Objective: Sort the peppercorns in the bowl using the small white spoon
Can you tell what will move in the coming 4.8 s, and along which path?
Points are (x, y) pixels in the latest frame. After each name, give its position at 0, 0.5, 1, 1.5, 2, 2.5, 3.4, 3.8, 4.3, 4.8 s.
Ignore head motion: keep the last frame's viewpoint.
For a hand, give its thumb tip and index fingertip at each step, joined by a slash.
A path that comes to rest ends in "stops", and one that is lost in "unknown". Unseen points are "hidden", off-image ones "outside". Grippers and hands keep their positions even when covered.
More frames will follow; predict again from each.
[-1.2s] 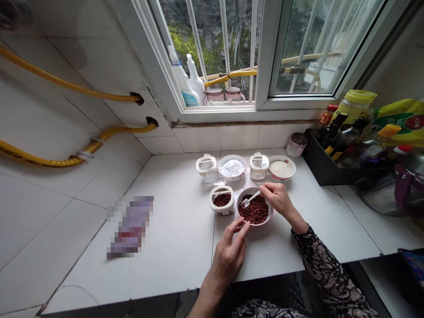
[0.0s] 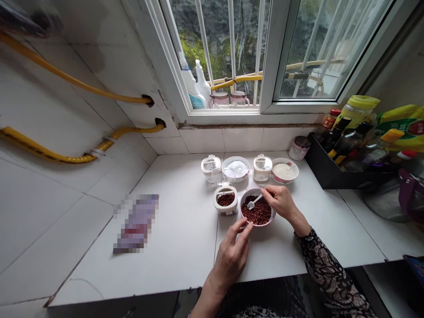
small white plastic spoon: (256, 201) (256, 200) (254, 204) (253, 204) (252, 195) (240, 195) (253, 201) (253, 197) (237, 199) (253, 203)
right hand: (261, 189)/(271, 200) (264, 186)/(271, 199) (260, 191)/(270, 203) (260, 192)/(268, 204) (262, 183)/(267, 197) (254, 194)/(251, 200) (262, 189)/(269, 202) (262, 185)/(271, 199) (248, 198)/(248, 205) (258, 193)/(269, 205)

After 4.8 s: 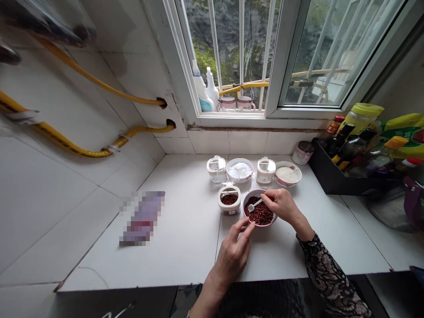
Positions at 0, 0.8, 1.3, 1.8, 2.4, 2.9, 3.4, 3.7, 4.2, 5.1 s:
small white plastic spoon: (256, 204) (256, 202) (245, 192) (257, 201) (256, 202) (259, 201) (260, 200) (259, 200) (250, 192) (254, 204)
right hand: (260, 194)/(271, 207) (264, 192)/(271, 204) (259, 187)/(260, 200) (262, 192)/(274, 205) (264, 192)/(274, 204) (267, 191)/(277, 201) (267, 191)/(278, 201) (266, 191)/(278, 201) (260, 186)/(266, 200) (260, 196)/(270, 207)

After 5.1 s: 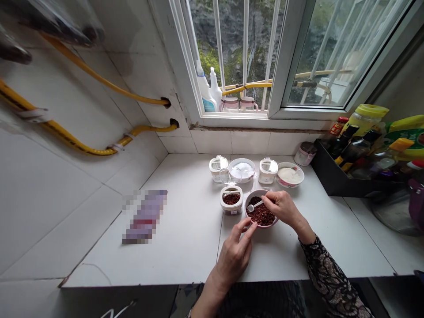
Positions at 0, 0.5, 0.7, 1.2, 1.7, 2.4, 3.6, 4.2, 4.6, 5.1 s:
small white plastic spoon: (256, 205) (259, 202) (259, 202) (260, 212) (262, 205) (260, 207) (267, 195) (264, 202) (260, 206) (261, 207)
right hand: (262, 197)/(272, 207) (267, 192)/(278, 203) (267, 193)/(279, 203) (265, 201)/(278, 210) (268, 196)/(280, 207) (266, 198)/(280, 208) (274, 188)/(279, 198) (271, 192)/(284, 203) (266, 195)/(279, 204) (266, 197)/(278, 207)

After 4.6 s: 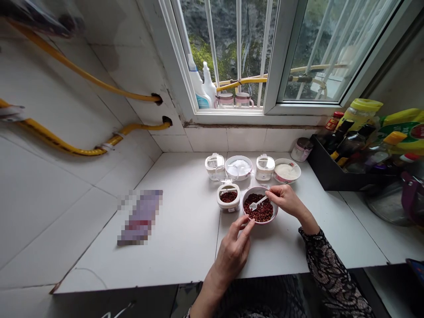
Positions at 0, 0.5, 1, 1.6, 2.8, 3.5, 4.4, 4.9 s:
small white plastic spoon: (258, 202) (259, 204) (261, 199) (259, 202) (254, 188) (257, 198) stops
right hand: (264, 192)/(277, 200) (264, 193)/(276, 203) (268, 188)/(278, 199) (265, 191)/(275, 201) (265, 184)/(269, 196) (264, 188)/(274, 199) (261, 194)/(273, 205) (263, 192)/(277, 202)

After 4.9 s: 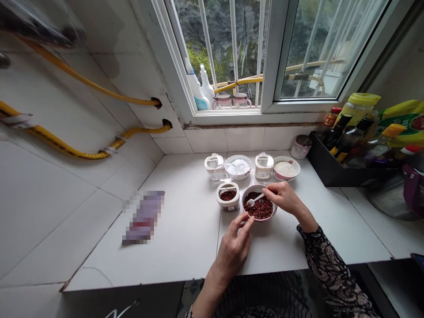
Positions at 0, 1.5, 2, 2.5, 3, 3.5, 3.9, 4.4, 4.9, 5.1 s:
small white plastic spoon: (256, 199) (253, 188) (253, 196) (254, 196) (258, 195) (257, 193) (254, 190) (238, 192) (259, 192) (253, 198)
right hand: (262, 189)/(276, 199) (263, 180)/(264, 189) (259, 187)/(263, 198) (260, 187)/(262, 196) (264, 185)/(265, 194) (265, 183)/(271, 193) (261, 179)/(268, 191) (249, 189)/(248, 196) (262, 186)/(265, 195) (258, 190)/(261, 200)

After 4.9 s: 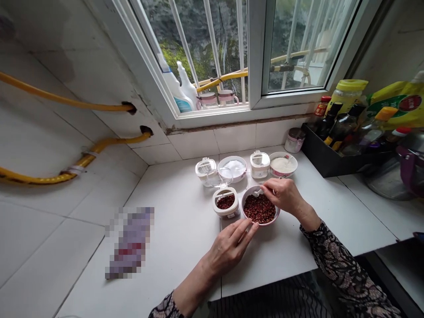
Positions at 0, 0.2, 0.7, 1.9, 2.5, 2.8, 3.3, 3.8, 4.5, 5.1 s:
small white plastic spoon: (258, 193) (253, 201) (256, 194) (248, 189) (255, 197) (256, 196) (255, 193) (236, 200) (255, 199) (254, 197)
right hand: (261, 186)/(265, 195) (258, 192)/(262, 201) (263, 183)/(269, 194) (261, 182)/(264, 194) (261, 187)/(271, 198) (263, 184)/(271, 195) (263, 180)/(273, 193) (245, 200)/(247, 206) (261, 189)/(274, 199) (263, 185)/(273, 196)

